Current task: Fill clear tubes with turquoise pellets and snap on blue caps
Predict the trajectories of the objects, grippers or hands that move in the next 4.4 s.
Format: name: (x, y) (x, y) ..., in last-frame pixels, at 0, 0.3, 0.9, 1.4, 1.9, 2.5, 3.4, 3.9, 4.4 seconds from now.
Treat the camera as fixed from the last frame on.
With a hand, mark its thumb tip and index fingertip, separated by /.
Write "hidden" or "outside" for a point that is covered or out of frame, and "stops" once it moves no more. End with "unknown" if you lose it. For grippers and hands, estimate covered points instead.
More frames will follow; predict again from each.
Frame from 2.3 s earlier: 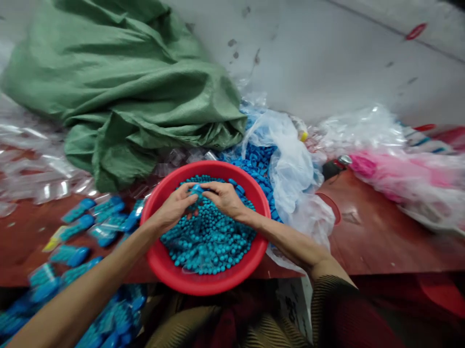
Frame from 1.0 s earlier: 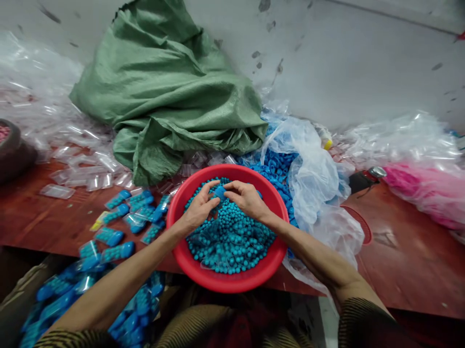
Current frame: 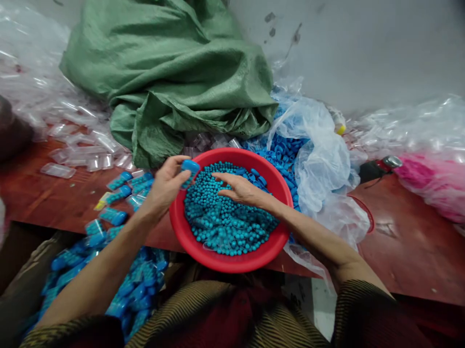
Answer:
clear tube of turquoise pellets: hidden hidden (216, 206) (215, 194) (205, 183) (209, 182) (206, 185) (209, 185) (210, 183)
left hand: (194, 173)/(192, 162) (150, 173)/(144, 158) (214, 212)/(207, 220) (219, 191)/(218, 190) (216, 182)/(211, 179) (216, 184)/(214, 178) (216, 184)/(213, 179) (218, 189)/(216, 178) (218, 188)/(220, 174)
right hand: (218, 195)/(209, 176) (225, 208)/(209, 208) (222, 209)/(215, 206) (220, 200)/(221, 200) (219, 217)/(215, 212) (223, 197)/(219, 199) (228, 182)/(232, 179) (221, 183)/(226, 189) (228, 178)/(233, 184)

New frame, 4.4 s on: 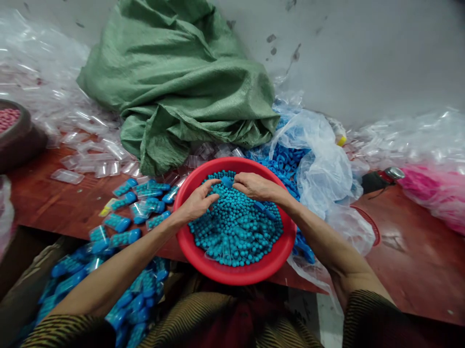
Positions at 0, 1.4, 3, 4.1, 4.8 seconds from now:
clear tube of turquoise pellets: hidden hidden hidden (214, 214) (220, 192)
left hand: (221, 197)/(223, 183) (224, 193)/(221, 186) (144, 193)/(144, 179) (202, 217)/(209, 214) (229, 197)/(226, 194)
right hand: (232, 187)/(236, 193) (231, 188)/(226, 177) (210, 215)/(209, 207) (222, 216)/(217, 207) (227, 190)/(231, 193)

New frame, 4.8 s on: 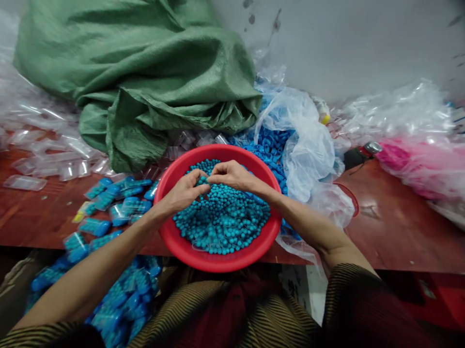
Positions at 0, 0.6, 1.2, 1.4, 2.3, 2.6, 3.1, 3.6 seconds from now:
clear tube of turquoise pellets: (203, 183) (204, 193) (207, 189) (205, 188) (202, 191) (201, 189) (201, 186) hidden
left hand: (212, 188)/(210, 184) (215, 193)/(213, 189) (215, 191)/(214, 179) (214, 190)/(212, 176) (209, 191)/(208, 181) (209, 189)/(208, 180) (210, 191)/(209, 174) (207, 187)/(206, 177)
right hand: (210, 180)/(215, 182) (235, 186)/(232, 183) (215, 185)/(207, 176) (215, 183)/(206, 178) (212, 190)/(205, 190) (219, 184)/(213, 177) (198, 208)/(197, 167) (190, 205)/(188, 168)

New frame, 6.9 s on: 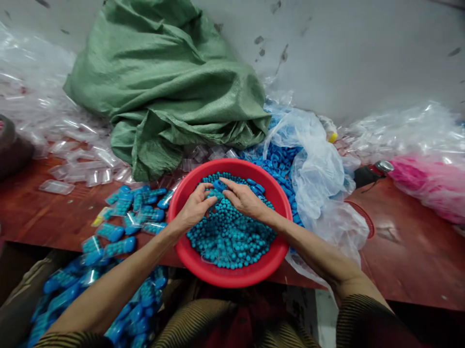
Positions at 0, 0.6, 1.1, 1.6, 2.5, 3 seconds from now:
blue cap: (219, 185) (219, 189) (215, 193) (215, 193) hidden hidden
right hand: (222, 195)/(214, 184) (225, 190)/(223, 191) (220, 196)/(221, 201) (228, 190)/(222, 174) (201, 212)/(194, 176) (234, 210)/(229, 208)

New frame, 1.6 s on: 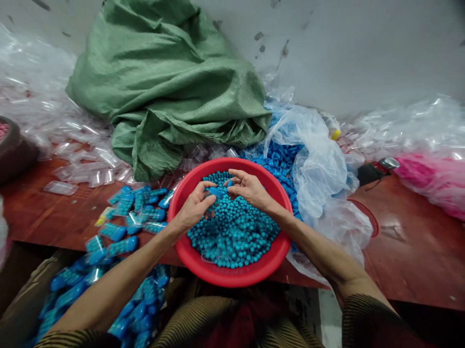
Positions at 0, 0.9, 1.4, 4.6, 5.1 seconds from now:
right hand: (228, 189)/(222, 173) (201, 211)/(194, 176) (234, 209)/(229, 208) unknown

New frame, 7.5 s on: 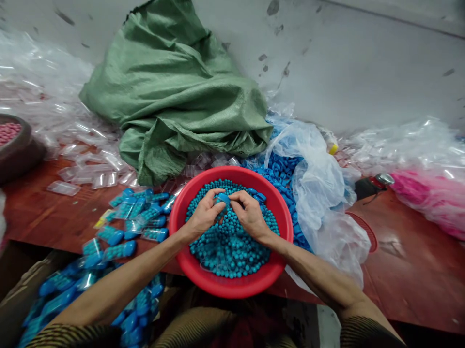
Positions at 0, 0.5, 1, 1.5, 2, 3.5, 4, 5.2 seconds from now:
right hand: (232, 202)/(227, 203) (228, 197)/(234, 190) (220, 215)/(220, 184) (215, 216)/(216, 180) (219, 227)/(221, 223) (249, 206)/(247, 203) (240, 199)/(238, 199) (231, 215)/(224, 209)

